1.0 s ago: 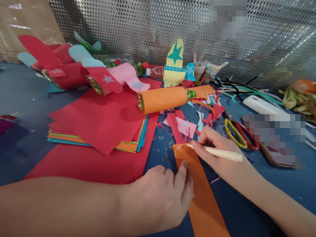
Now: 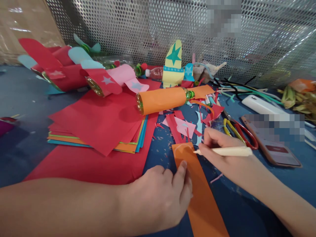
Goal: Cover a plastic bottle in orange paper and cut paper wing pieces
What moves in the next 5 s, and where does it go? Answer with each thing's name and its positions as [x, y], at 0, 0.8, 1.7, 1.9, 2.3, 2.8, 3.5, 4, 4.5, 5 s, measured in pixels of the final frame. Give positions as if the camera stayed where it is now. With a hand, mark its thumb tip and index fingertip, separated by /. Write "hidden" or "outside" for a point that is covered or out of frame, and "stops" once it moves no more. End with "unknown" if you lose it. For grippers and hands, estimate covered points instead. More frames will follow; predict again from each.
white marker pen: [224, 151] [207, 159] [224, 148] [223, 148] [222, 149] [237, 144] [230, 147] [215, 154] [200, 159] [199, 122]
left hand: [184, 192]/[189, 177] [187, 193]/[189, 179] [187, 191]/[189, 177] [187, 193]/[189, 177] [187, 192]/[189, 177] [184, 188]/[183, 179] [168, 140]/[179, 138] [170, 151]/[184, 146] [166, 158]/[183, 149] [165, 133]/[170, 126]
right hand: [201, 144]/[214, 151] [183, 153]/[195, 158] [204, 143]/[215, 150] [203, 143]/[215, 151] [202, 145]/[215, 151] [209, 134]/[219, 144] [214, 133]/[224, 145] [200, 149]/[209, 155] [192, 159]/[193, 161] [197, 135]/[194, 122]

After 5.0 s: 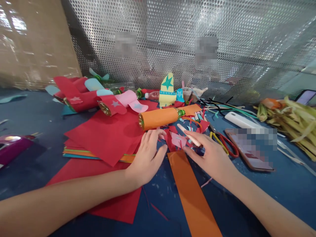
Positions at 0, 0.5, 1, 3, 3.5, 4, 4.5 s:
orange paper strip: [191, 196] [191, 196] [191, 196] [167, 171] [167, 169] [170, 168] [169, 173]
white marker pen: [189, 136] [177, 138] stops
yellow and red scissors: [221, 140] [218, 140] hidden hidden hidden hidden [198, 165]
left hand: [163, 145]/[166, 139] [181, 173]/[171, 148] [177, 170]/[171, 155] [170, 128]/[165, 135] [171, 129]/[165, 137] [170, 130]/[168, 136] [170, 130]/[168, 134]
right hand: [187, 146]/[185, 135] [217, 137]/[220, 142] unknown

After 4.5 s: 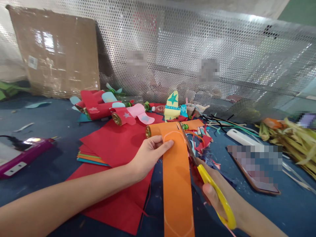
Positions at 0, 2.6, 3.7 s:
orange paper strip: [177, 180] [150, 180] [146, 166]

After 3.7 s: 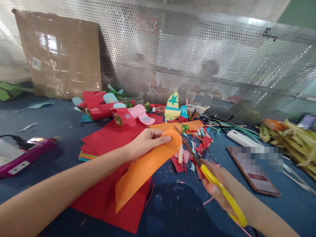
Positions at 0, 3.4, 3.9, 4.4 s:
orange paper strip: [147, 166] [147, 147] [150, 141] [149, 140]
left hand: [173, 139]/[171, 144] [170, 147]/[175, 165] [170, 144]/[174, 156] [170, 143]/[173, 156]

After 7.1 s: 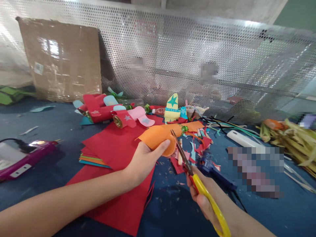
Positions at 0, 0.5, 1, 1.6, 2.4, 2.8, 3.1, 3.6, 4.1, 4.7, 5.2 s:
orange paper strip: [157, 137] [156, 137] [157, 137] [157, 138] [158, 131] [160, 132] [159, 132] [161, 136] [160, 136] [161, 136] [164, 138]
yellow and red scissors: [196, 180] [195, 183] [195, 182] [196, 181] [196, 179] [195, 179] [195, 179] [196, 182] [198, 183] [197, 182] [201, 173]
left hand: [171, 140]/[169, 135] [174, 144]/[172, 141] [174, 144]/[173, 141] [175, 143]/[174, 142] [172, 140]/[165, 132] [171, 139]/[165, 131] [171, 139]/[166, 132] [175, 144]/[173, 143] [175, 148]/[175, 144] [175, 149]/[174, 144] [179, 153]/[175, 147]
right hand: [199, 196]/[178, 174] [198, 207]/[178, 164] [201, 206]/[178, 166] [199, 200]/[178, 175] [200, 195]/[179, 175] [197, 192]/[183, 183] [197, 191]/[190, 188] [200, 202]/[178, 170] [208, 205]/[179, 176] [200, 197]/[177, 170] [197, 178]/[189, 182]

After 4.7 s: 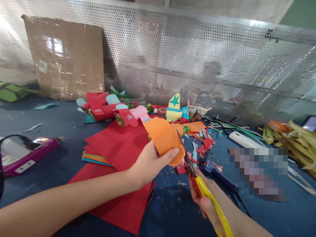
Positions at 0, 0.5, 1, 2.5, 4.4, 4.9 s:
orange paper strip: [163, 136] [166, 137] [196, 185] [173, 178] [176, 188] [191, 173]
yellow and red scissors: [199, 182] [203, 174] [228, 153] [206, 181] [209, 175] [212, 173]
left hand: [178, 149]/[176, 143] [182, 152]/[177, 147] [197, 221]/[200, 186] [172, 143]/[166, 155] [174, 152]/[164, 164] [191, 140]/[183, 149]
right hand: [203, 197]/[178, 169] [199, 178]/[190, 182] [201, 154]/[208, 154] [203, 194]/[186, 189] [219, 180]/[188, 179] [207, 177]/[187, 165]

